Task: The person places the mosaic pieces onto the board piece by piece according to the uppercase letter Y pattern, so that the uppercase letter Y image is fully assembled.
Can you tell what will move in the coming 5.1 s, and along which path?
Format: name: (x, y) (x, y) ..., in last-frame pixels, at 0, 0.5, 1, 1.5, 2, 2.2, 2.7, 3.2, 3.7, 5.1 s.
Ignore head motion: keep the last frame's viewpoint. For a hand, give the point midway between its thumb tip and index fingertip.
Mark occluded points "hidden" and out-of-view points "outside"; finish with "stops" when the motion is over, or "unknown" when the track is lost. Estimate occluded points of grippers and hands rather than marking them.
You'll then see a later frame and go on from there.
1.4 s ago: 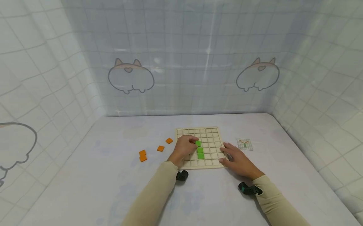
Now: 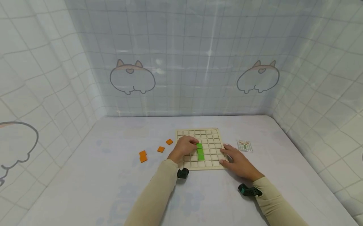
left hand: (193, 146) (194, 147) (184, 142) (165, 143) (150, 147) (146, 147) (137, 149) (137, 156) (138, 159) (137, 161)

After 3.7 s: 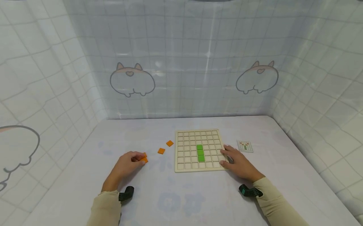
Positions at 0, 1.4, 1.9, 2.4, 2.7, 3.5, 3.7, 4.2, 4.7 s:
orange square mosaic tile: (145, 160) (144, 161) (144, 160) (145, 160) (145, 161) (147, 157) (147, 157) (149, 157) (153, 157)
left hand: (138, 160) (138, 162) (139, 162) (139, 162) (140, 161) (142, 156) (143, 157) (145, 157) (147, 158)

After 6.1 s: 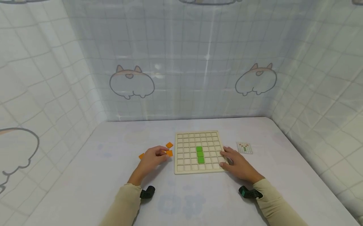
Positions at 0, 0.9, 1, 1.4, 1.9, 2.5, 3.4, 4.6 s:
orange square mosaic tile: (169, 153) (182, 148) (183, 148) (186, 147) (189, 145) (191, 144) stops
left hand: (163, 155) (176, 149) (177, 148) (182, 147) (183, 145) (186, 144) stops

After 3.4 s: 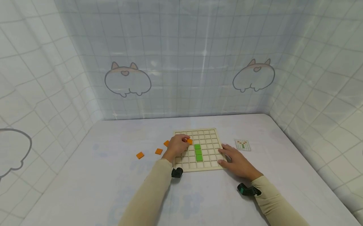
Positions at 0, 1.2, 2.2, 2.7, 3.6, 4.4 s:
left hand: (184, 142) (184, 143) (184, 143) (185, 143) (170, 141) (144, 147)

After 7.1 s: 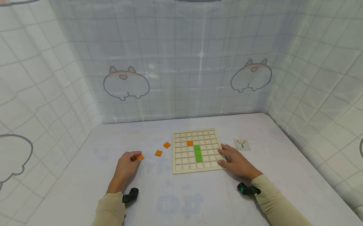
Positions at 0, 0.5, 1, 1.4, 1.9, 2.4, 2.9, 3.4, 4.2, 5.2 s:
orange square mosaic tile: (141, 157) (141, 158) (141, 157) (140, 156) (140, 154) (141, 153) (141, 154) (141, 154) (159, 146) (175, 141)
left hand: (134, 158) (134, 158) (134, 157) (134, 156) (135, 154) (135, 152) (136, 152) (135, 152) (153, 146) (170, 141)

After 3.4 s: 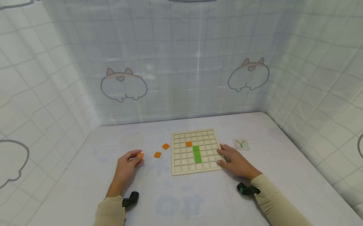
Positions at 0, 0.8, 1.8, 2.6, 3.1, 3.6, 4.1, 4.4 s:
orange square mosaic tile: (140, 156) (158, 147) (174, 142) (177, 139) (179, 138) stops
left hand: (134, 154) (152, 147) (169, 142) (172, 140) stops

